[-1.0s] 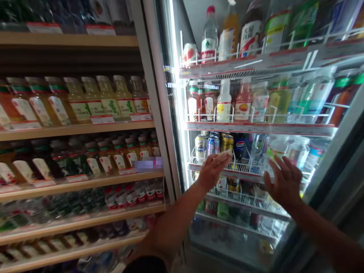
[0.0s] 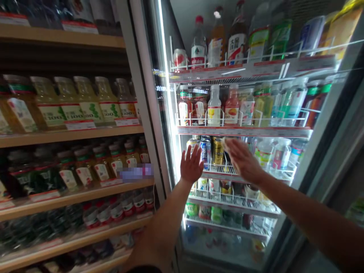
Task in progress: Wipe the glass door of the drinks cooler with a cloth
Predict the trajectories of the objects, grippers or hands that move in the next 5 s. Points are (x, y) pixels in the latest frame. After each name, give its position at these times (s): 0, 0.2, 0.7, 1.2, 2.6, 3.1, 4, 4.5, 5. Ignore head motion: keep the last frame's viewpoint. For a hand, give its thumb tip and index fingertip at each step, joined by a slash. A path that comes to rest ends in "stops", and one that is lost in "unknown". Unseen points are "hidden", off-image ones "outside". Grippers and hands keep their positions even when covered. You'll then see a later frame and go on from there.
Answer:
small white cloth: (226, 144) (223, 141) (254, 134) (285, 144) (220, 168) (223, 156) (293, 160) (277, 157) (241, 174)
left hand: (203, 162)/(201, 149) (203, 162)/(201, 149) (203, 161)/(201, 149) (203, 160)/(201, 148) (203, 161)/(201, 149) (203, 162)/(201, 149) (205, 166)/(204, 155) (209, 177)/(207, 167) (209, 178)/(207, 167)
right hand: (233, 157)/(228, 146) (234, 152)/(223, 144) (256, 149)/(250, 138) (284, 158)/(282, 145) (230, 169)/(221, 161) (229, 165)/(220, 156) (295, 173)/(289, 162) (276, 171)/(273, 160) (247, 181)/(239, 173)

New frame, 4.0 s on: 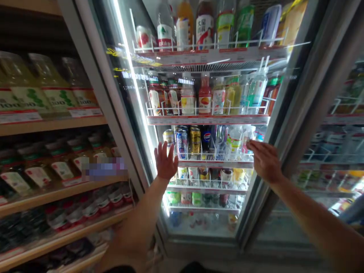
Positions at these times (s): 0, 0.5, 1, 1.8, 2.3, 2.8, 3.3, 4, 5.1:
small white cloth: (251, 145) (238, 142) (209, 160) (204, 148) (223, 168) (231, 177) (222, 176) (204, 155) (185, 171)
left hand: (177, 156)/(174, 145) (183, 166)/(179, 156) (183, 167)/(179, 156) (182, 167)/(180, 156) (183, 166)/(179, 155) (183, 166)/(179, 155) (183, 167)/(179, 155) (182, 168)/(180, 157) (170, 168)/(170, 157)
right hand: (253, 156)/(247, 147) (238, 155)/(234, 145) (215, 166)/(207, 159) (205, 160)/(198, 152) (228, 174)/(220, 167) (240, 180)/(230, 174) (229, 181)/(221, 175) (209, 165)/(200, 157) (190, 176)/(179, 171)

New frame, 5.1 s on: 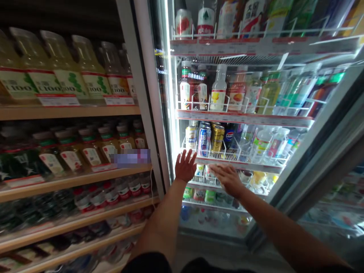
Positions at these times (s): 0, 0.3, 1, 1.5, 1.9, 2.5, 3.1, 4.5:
small white cloth: (213, 168) (222, 173) (257, 157) (272, 166) (277, 154) (224, 171) (215, 151) (223, 176)
right hand: (218, 174)/(208, 168) (229, 177)/(220, 170) (258, 168)/(255, 159) (275, 177)/(270, 167) (276, 166)/(274, 156) (229, 176)/(222, 169) (216, 164)/(211, 153) (230, 182)/(220, 176)

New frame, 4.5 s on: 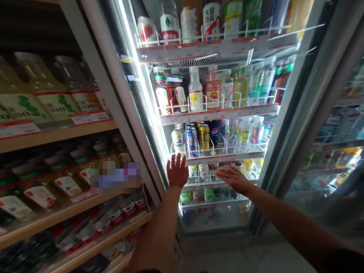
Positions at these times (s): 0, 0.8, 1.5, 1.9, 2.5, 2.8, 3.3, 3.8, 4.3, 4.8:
small white cloth: (216, 172) (251, 159) (268, 130) (254, 125) (213, 151) (218, 127) (203, 154) (192, 126) (214, 104) (212, 101)
left hand: (186, 165)/(185, 156) (205, 162)/(202, 152) (232, 162)/(231, 149) (202, 157)/(200, 145) (195, 156)/(192, 145) (195, 156)/(193, 145) (210, 170)/(203, 155) (199, 137)/(197, 121) (215, 119)/(223, 104) (216, 123)/(223, 107)
right hand: (222, 176)/(212, 174) (257, 160)/(249, 156) (267, 143)/(269, 132) (255, 137)/(256, 124) (221, 154)/(214, 147) (220, 139)/(218, 128) (208, 167)/(210, 151) (236, 151)/(239, 139) (239, 151)/(242, 141) (241, 152)/(241, 142)

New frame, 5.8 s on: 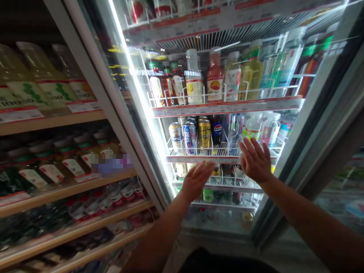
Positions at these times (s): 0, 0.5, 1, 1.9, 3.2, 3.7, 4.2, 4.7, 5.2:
small white cloth: (209, 166) (203, 172) (198, 165) (178, 170) (215, 157) (187, 157) (168, 163) (172, 178) (190, 167)
left hand: (198, 171)/(211, 164) (198, 178)/(209, 173) (196, 176)/(205, 168) (178, 181)/(185, 172) (211, 170)/(219, 162) (190, 172)/(195, 162) (174, 178)/(177, 167) (172, 187)/(175, 176) (193, 176)/(195, 165)
right hand: (241, 156)/(240, 144) (236, 158)/(240, 143) stops

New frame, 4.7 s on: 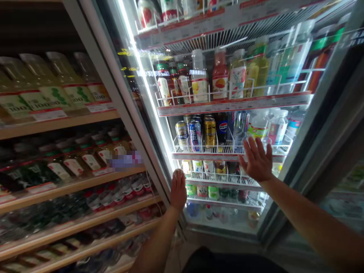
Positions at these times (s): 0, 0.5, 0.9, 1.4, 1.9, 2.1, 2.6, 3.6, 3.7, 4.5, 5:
small white cloth: (179, 174) (195, 163) (219, 161) (218, 139) (201, 113) (221, 133) (233, 140) (223, 71) (192, 58) (172, 119) (157, 124)
left hand: (179, 181)/(181, 171) (199, 172)/(201, 161) (212, 169)/(222, 160) (211, 152)/(224, 142) (202, 134)/(210, 119) (212, 147)/(226, 136) (222, 149)/(238, 141) (216, 98)/(229, 80) (200, 90)/(208, 66) (181, 137)/(183, 122) (171, 137)/(165, 121)

